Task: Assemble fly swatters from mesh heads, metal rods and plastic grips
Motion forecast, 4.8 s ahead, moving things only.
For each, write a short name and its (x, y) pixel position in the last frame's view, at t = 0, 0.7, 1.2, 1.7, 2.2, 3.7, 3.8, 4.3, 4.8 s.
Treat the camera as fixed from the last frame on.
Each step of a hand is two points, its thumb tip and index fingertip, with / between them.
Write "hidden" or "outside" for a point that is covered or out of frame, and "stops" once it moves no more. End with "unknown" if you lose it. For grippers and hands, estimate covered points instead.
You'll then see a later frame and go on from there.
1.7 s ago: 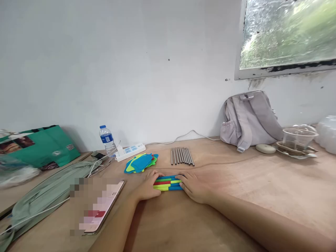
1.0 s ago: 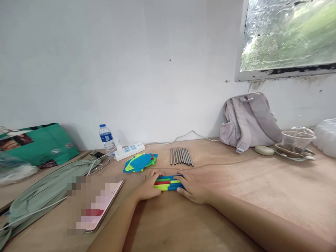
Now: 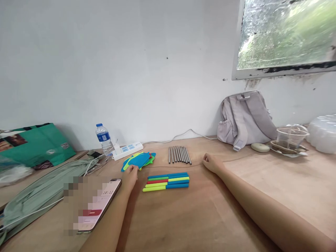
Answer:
blue mesh swatter head: (139, 160) (139, 160) (139, 160) (139, 160) (140, 161) (145, 160) (151, 164) (165, 172) (166, 172)
metal rod: (188, 155) (188, 155) (188, 155) (188, 155) (191, 157) hidden (201, 159) (199, 163) (199, 164)
left hand: (137, 167)/(138, 171) (140, 167)/(138, 171) (141, 170)/(136, 174) (145, 170)/(141, 175) (140, 168)/(141, 159) (137, 157)/(136, 157) (141, 158)/(141, 158) (157, 162)/(156, 163) (158, 163)/(157, 164)
right hand: (205, 161)/(205, 162) (228, 150)/(230, 152) (216, 174)/(214, 174) (191, 167)/(191, 161) (195, 162)/(195, 163) unknown

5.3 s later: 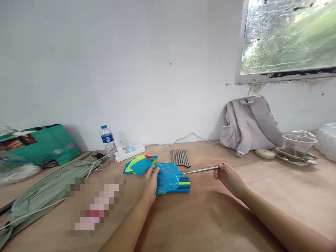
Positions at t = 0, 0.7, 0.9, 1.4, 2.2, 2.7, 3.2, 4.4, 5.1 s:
blue mesh swatter head: (167, 178) (167, 178) (166, 176) (172, 181) (182, 197) (196, 222) (192, 173) hidden (252, 169)
metal rod: (201, 170) (202, 170) (201, 169) (204, 177) (212, 187) (216, 193) (219, 171) hidden (213, 179)
left hand: (160, 167)/(158, 168) (166, 169)/(159, 162) (169, 173)/(161, 165) (177, 184)/(172, 175) (191, 200)/(196, 196) (196, 219)/(207, 218) (179, 185)/(183, 173) (178, 193)/(180, 191) (183, 188)/(184, 187)
right hand: (218, 164)/(219, 169) (220, 163)/(220, 167) (219, 163)/(219, 169) (216, 176)/(218, 180) (216, 188)/(226, 190) (214, 182)/(226, 190) (220, 170)/(228, 178) unknown

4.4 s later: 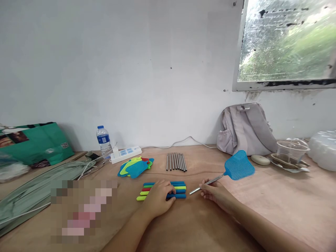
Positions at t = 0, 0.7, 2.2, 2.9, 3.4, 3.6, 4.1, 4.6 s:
blue mesh swatter head: hidden (248, 175) (247, 198) (241, 195) (246, 203) (246, 199) (225, 152) (195, 141)
metal rod: hidden (208, 184) (213, 200) (211, 200) (210, 200) (209, 198) (206, 172) (210, 158)
blue plastic grip: (176, 196) (180, 192) (190, 203) (186, 197) (189, 202) (188, 200) (191, 192) (221, 172)
left hand: (173, 198)/(175, 196) (178, 193)/(180, 192) (196, 201)/(192, 206) (188, 200)/(185, 200) (190, 206)/(186, 205) (190, 202)/(186, 203) (191, 201)/(193, 198) (150, 173)/(150, 170)

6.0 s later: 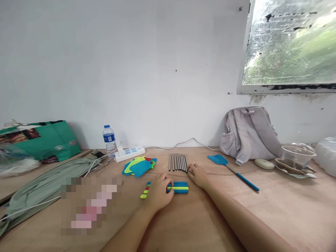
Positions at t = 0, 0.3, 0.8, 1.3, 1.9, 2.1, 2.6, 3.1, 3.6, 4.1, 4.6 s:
metal rod: (186, 163) (188, 165) (212, 172) (208, 186) (212, 186) (213, 189) (219, 205) (212, 195) (223, 179) (223, 175) (220, 175)
blue plastic grip: (178, 192) (179, 193) (179, 192) (180, 192) (183, 188) (186, 192) (196, 208) (191, 201) (211, 199) (217, 191) (216, 191)
left hand: (168, 188)/(172, 187) (178, 199)/(183, 193) (177, 196)/(179, 193) (177, 194)/(179, 193) (182, 188)/(182, 190) (186, 191)/(187, 194) (201, 213)/(195, 211) (183, 197)/(184, 192) (141, 175)/(142, 162) (142, 175)/(143, 167) (143, 175)/(145, 168)
right hand: (190, 173)/(188, 171) (191, 172)/(191, 172) (211, 169)/(207, 173) (198, 189)/(199, 190) (206, 181)/(203, 184) (206, 186)/(206, 191) (201, 198)/(201, 200) (198, 189)/(194, 195) (210, 172)/(214, 179) (223, 162)/(225, 174) (221, 157)/(224, 175)

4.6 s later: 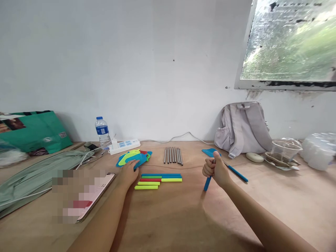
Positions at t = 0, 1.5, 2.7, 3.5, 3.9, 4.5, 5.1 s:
metal rod: (213, 166) (185, 168) (187, 175) (188, 170) (225, 161) stops
blue plastic grip: (208, 182) (201, 174) (203, 176) (205, 172) (237, 167) (241, 172) (241, 172)
blue mesh swatter head: (137, 160) (152, 167) (161, 173) (162, 167) (212, 151) stops
left hand: (137, 167)/(139, 160) (148, 158)/(147, 156) (162, 169)/(154, 159) (151, 162)/(147, 158) (136, 162)/(131, 160) (138, 163)/(134, 162) (150, 169)/(151, 167)
right hand: (214, 149)/(216, 167) (197, 176)/(192, 172) (199, 180)/(200, 180) (203, 174)/(199, 172) (232, 165)/(231, 164) (220, 160)/(216, 162) (190, 172)/(185, 166)

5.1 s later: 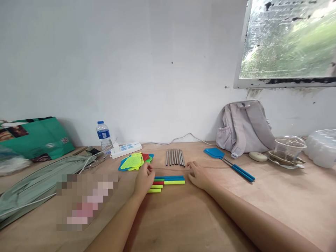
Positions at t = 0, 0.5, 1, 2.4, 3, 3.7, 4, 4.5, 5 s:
metal rod: (183, 158) (185, 158) (207, 162) (208, 176) (208, 190) (192, 182) (194, 185) (193, 189) (191, 181)
neon yellow plastic grip: (174, 182) (174, 182) (174, 182) (178, 181) (182, 190) (170, 183) (177, 187) (180, 191) (173, 180)
left hand: (152, 172)/(153, 170) (163, 179)/(167, 177) (171, 188)/(175, 184) (176, 184)/(179, 183) (187, 189)/(185, 196) (172, 185)/(172, 184) (179, 189)/(175, 191) (182, 193)/(179, 195) (168, 178)/(168, 172)
right hand: (192, 174)/(187, 168) (187, 164)/(189, 166) (206, 163)/(203, 167) (198, 174)/(194, 175) (190, 176)/(177, 180) (193, 187)/(192, 186) (196, 187)/(196, 191) (196, 190)/(195, 195) (188, 185)/(188, 186)

